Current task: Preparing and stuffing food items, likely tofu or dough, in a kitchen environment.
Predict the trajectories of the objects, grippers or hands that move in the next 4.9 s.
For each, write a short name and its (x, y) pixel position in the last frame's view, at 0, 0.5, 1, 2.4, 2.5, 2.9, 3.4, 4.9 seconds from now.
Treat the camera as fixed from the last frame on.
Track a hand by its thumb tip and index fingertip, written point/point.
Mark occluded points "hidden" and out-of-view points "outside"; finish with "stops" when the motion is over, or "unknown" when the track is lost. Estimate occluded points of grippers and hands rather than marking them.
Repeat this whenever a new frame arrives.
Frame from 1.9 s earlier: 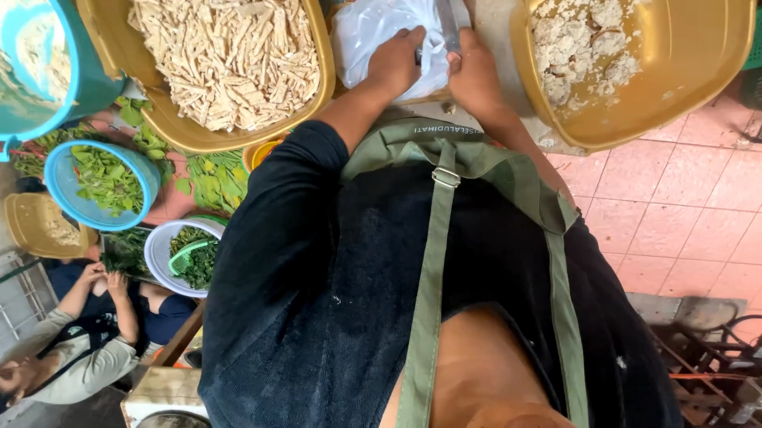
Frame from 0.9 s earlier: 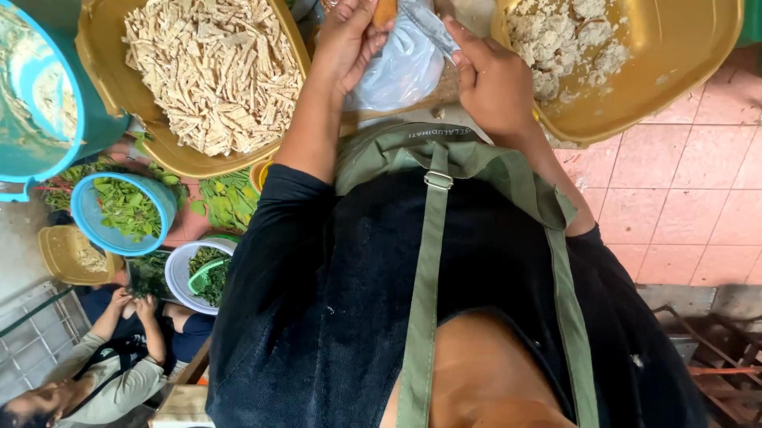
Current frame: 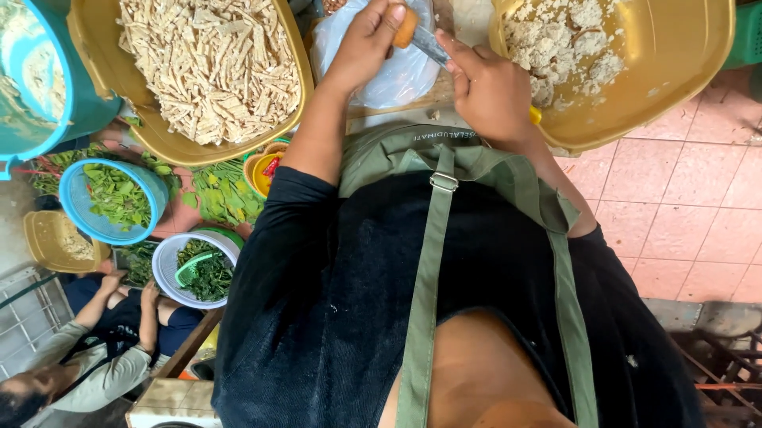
knife with yellow handle: (450, 62) (513, 46) (588, 27) stops
fried tofu puff: (402, 27) (436, 25) (514, 31) (539, 38) (539, 41) (534, 38) (542, 38) (526, 26)
left hand: (401, 11)/(409, 19) (424, 19)/(430, 17) (508, 44)/(512, 18) (530, 37)/(530, 26) (534, 44)/(536, 28) (527, 39)/(531, 24) (537, 46)/(539, 31) (512, 21)/outside
right hand: (456, 70)/(438, 35) (441, 50)/(455, 14) (515, 52)/(524, 29) (533, 54)/(545, 36) (535, 52)/(550, 37) (536, 50)/(544, 43) (544, 43)/(554, 45) (531, 46)/(549, 10)

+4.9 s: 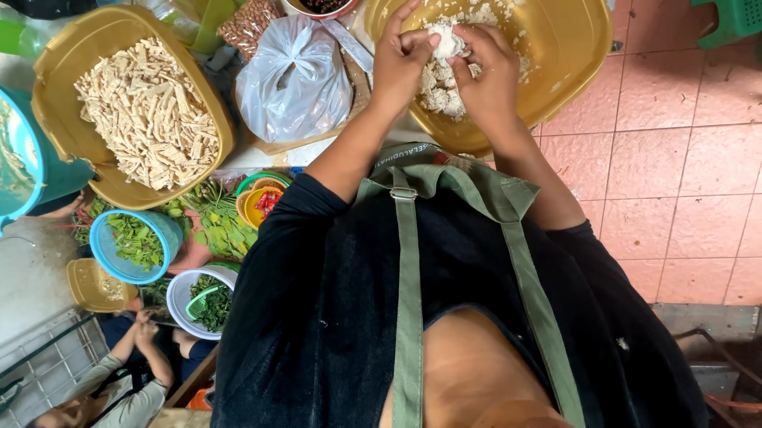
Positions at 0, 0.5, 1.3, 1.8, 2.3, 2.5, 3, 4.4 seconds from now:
knife with yellow handle: (358, 53) (358, 53) (358, 53) (388, 36) (355, 49) (307, 54) (286, 69) (360, 72)
fried tofu puff: hidden hidden hidden hidden (337, 58) (302, 28) (286, 34) (414, 36)
left hand: (436, 39)/(419, 2) (442, 40)/(426, 14) (330, 83)/(332, 81) (344, 75)/(357, 60) (334, 58)/(335, 47) (298, 20)/(298, 26) (281, 24)/(281, 30) (407, 49)/(413, 20)
right hand: (451, 59)/(453, 26) (445, 65)/(449, 33) (403, 82)/(394, 67) (418, 75)/(420, 46) (403, 74)/(405, 59) (388, 75)/(387, 60) (365, 74)/(352, 49) (417, 56)/(423, 28)

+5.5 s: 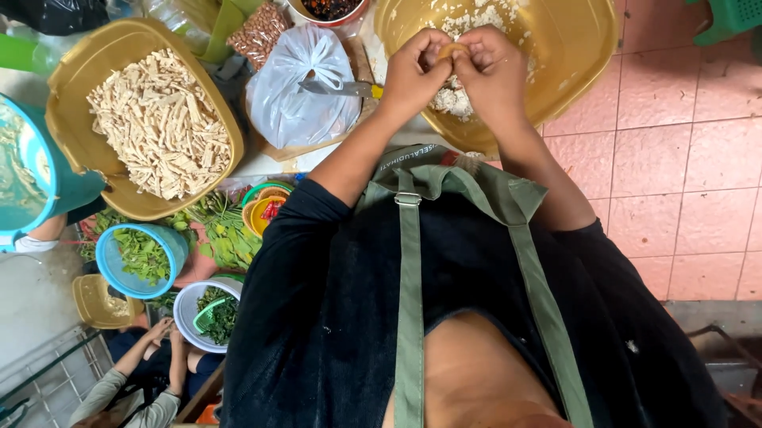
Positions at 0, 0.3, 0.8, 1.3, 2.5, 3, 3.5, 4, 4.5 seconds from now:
left hand: (448, 60)/(448, 47) (442, 57)/(442, 42) (443, 61)/(446, 48) (438, 67)/(448, 42) (445, 52)/(439, 43) (446, 45)/(434, 18) (441, 41)/(426, 16) (445, 51)/(429, 26) (419, 48)/(416, 37)
right hand: (456, 51)/(460, 42) (451, 61)/(456, 45) (459, 59)/(462, 46) (456, 62)/(461, 49) (468, 57)/(469, 42) (462, 69)/(462, 38) (455, 70)/(462, 35) (456, 65)/(463, 38) (472, 47)/(474, 45)

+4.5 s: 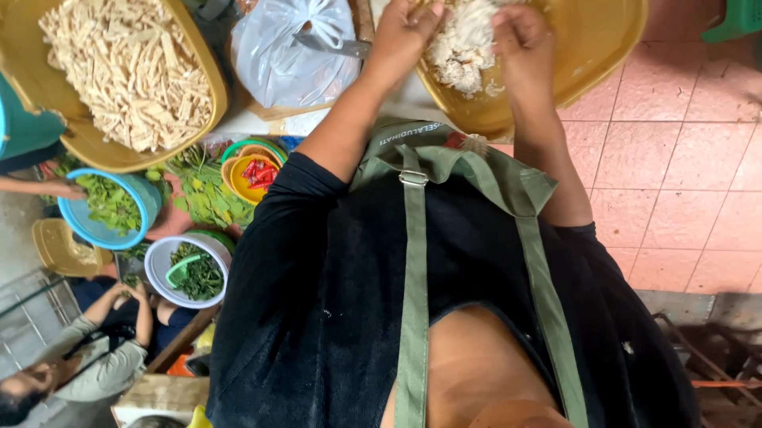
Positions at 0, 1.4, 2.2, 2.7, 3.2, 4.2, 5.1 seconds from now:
knife with yellow handle: (349, 48) (385, 18) (417, 4) (352, 12) (334, 22) (317, 24) (317, 24)
fried tofu puff: hidden hidden outside outside outside (415, 11) (445, 28)
left hand: (436, 11)/outside (344, 26)/outside outside outside outside (399, 22)/outside (437, 34)/(450, 13)
right hand: (494, 18)/(496, 16) (402, 55)/(401, 29) (419, 28)/(424, 2) (401, 41)/(391, 5) (400, 48)/(386, 14) (431, 14)/outside (453, 36)/(462, 27)

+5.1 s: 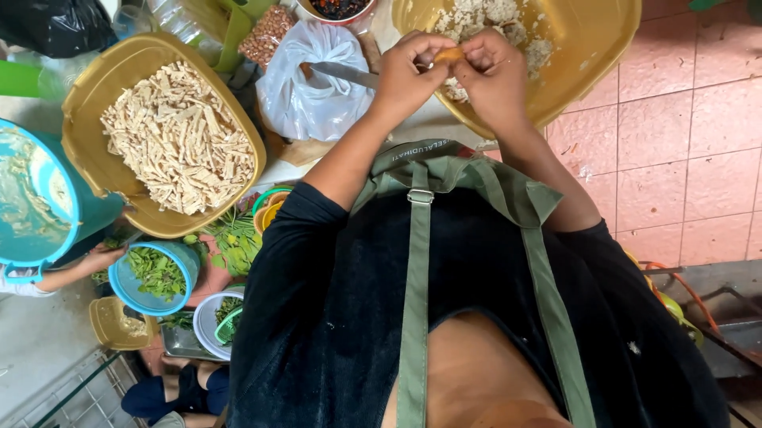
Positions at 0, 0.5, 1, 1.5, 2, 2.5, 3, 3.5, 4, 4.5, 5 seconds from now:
fried tofu puff: (449, 56) (450, 51) (447, 48) (447, 50) (458, 42) (444, 40) (434, 56) (428, 53) (423, 43) hidden hidden
left hand: (442, 62)/(451, 43) (450, 59)/(454, 35) (446, 55)/(452, 31) (447, 51)/(451, 39) (449, 53)/(455, 20) (429, 44)/(433, 31) (421, 43)/(428, 41) (423, 38)/(432, 33) (398, 31)/(403, 31) (404, 37)/(409, 43) (399, 40)/(402, 42)
right hand: (457, 61)/(464, 52) (458, 52)/(468, 47) (456, 59)/(461, 46) (452, 59)/(461, 47) (465, 50)/(476, 46) (443, 58)/(458, 39) (441, 70)/(437, 62) (439, 70)/(436, 64) (448, 43)/(451, 42) (485, 78)/(468, 60) (419, 70)/(420, 60)

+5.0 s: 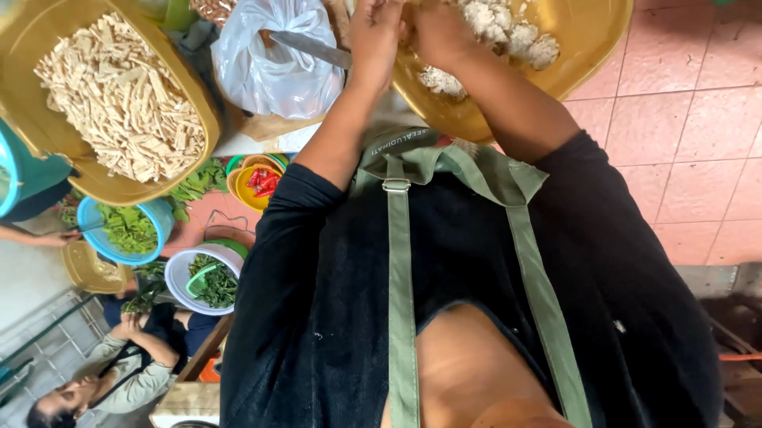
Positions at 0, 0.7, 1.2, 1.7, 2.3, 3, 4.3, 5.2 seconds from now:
fried tofu puff: hidden hidden (405, 7) (405, 1) (422, 8) outside (431, 4) (428, 6)
left hand: outside/(400, 2) outside outside outside (424, 26)/outside (430, 11)/outside (429, 12)/(414, 1) (430, 13)/(428, 0)
right hand: (415, 37)/(416, 26) (447, 36)/(434, 16) (449, 45)/(430, 13) (453, 42)/(446, 35) outside (444, 7)/outside (440, 14)/outside (437, 16)/outside

